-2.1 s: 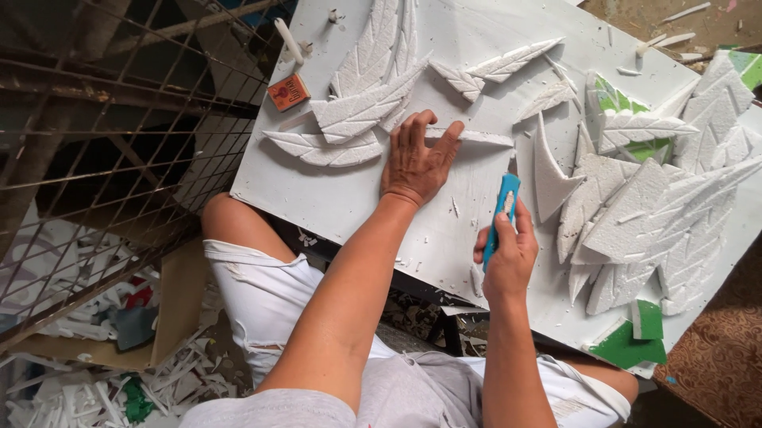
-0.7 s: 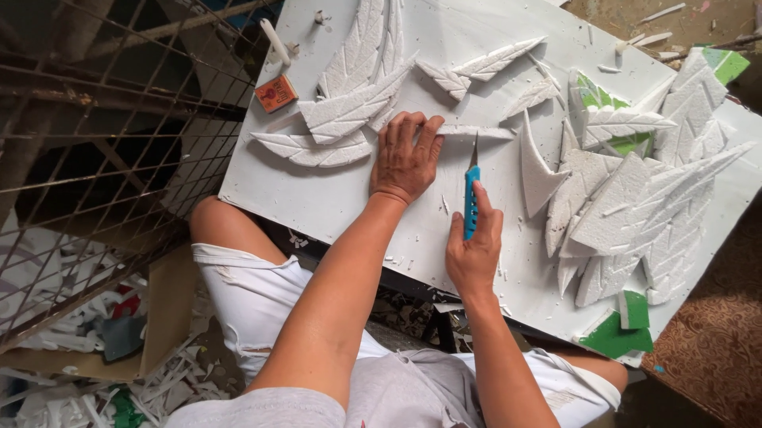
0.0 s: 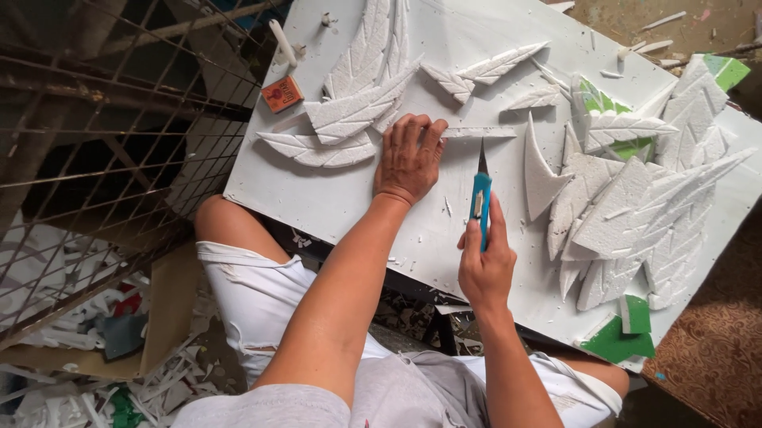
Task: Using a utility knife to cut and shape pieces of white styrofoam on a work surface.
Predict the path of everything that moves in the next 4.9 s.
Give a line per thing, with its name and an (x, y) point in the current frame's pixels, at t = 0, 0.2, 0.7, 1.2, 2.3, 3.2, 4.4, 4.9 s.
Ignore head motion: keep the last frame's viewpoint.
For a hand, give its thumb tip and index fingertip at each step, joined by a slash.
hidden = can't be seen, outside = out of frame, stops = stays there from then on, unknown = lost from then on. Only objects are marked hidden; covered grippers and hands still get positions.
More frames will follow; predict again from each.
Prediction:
blue utility knife: (481, 199) (463, 181) (460, 180) (462, 180) (458, 178) (452, 174) (639, 150) (624, 140)
small curved white styrofoam piece: (469, 133) (470, 134) (469, 133) (470, 132) (470, 132) (469, 133) (555, 172) (548, 173)
left hand: (442, 140)/(443, 128) (443, 139)/(443, 126) (441, 137)/(442, 123) (442, 136)/(441, 124) (443, 136)/(442, 123) (442, 137)/(441, 126) (469, 240)/(474, 204) (483, 240)/(478, 240)
right hand: (472, 226)/(489, 195) (461, 205)/(473, 177) (460, 202)/(469, 174) (462, 204)/(469, 177) (454, 197)/(465, 160) (450, 196)/(461, 161) (580, 160)/(616, 157) (563, 159)/(596, 146)

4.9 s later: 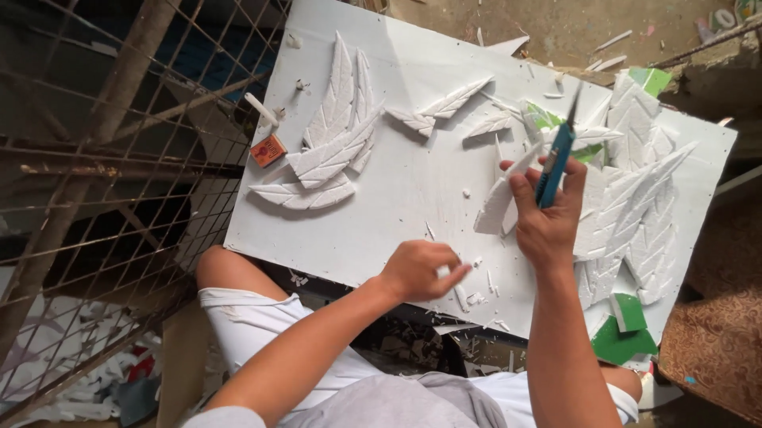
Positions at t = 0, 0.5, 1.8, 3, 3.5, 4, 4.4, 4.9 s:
blue utility knife: (558, 155) (453, 218) (440, 195) (440, 197) (439, 193) (435, 185) (436, 184) (446, 193)
small curved white styrofoam piece: (502, 190) (411, 162) (425, 151) stops
left hand: (465, 259)/(461, 259) (422, 175)/(411, 160) (438, 161)/(430, 149) (433, 162)/(426, 149) (433, 163)/(428, 152) (434, 165)/(430, 151) (428, 162)/(423, 151) (427, 158)/(416, 154)
right hand: (512, 176)/(537, 162) (444, 223)/(451, 218) (443, 206)/(446, 175) (443, 209)/(446, 177) (440, 207)/(442, 175) (438, 198)/(438, 168) (438, 196)/(439, 167) (446, 209)/(452, 174)

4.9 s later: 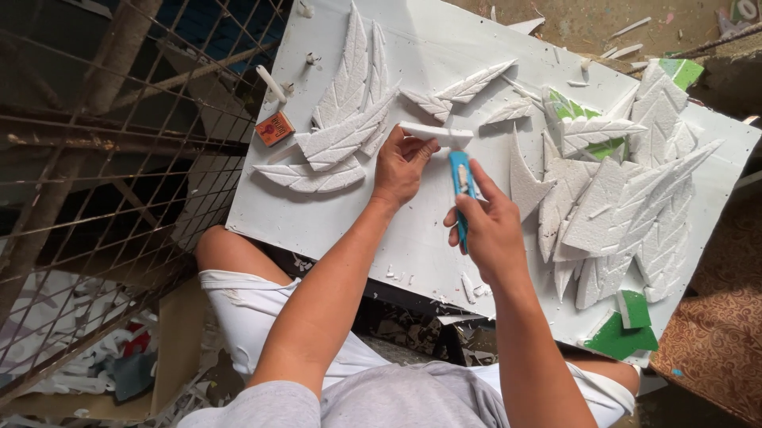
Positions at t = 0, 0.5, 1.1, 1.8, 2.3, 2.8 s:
blue utility knife: (461, 180) (444, 179) (442, 177) (447, 173) (481, 140) (495, 163)
small curved white styrofoam piece: (436, 133) (436, 134) (437, 136) (437, 137) (444, 147) (459, 161)
left hand: (438, 141)/(427, 136) (439, 143)/(428, 137) (439, 145)/(428, 138) (442, 145)/(430, 139) (449, 151)/(440, 137) (447, 161)/(439, 143)
right hand: (461, 197)/(468, 160) (448, 204)/(444, 160) (447, 206)/(443, 161) (454, 207)/(453, 160) (467, 161)/(482, 139) (477, 177)/(492, 163)

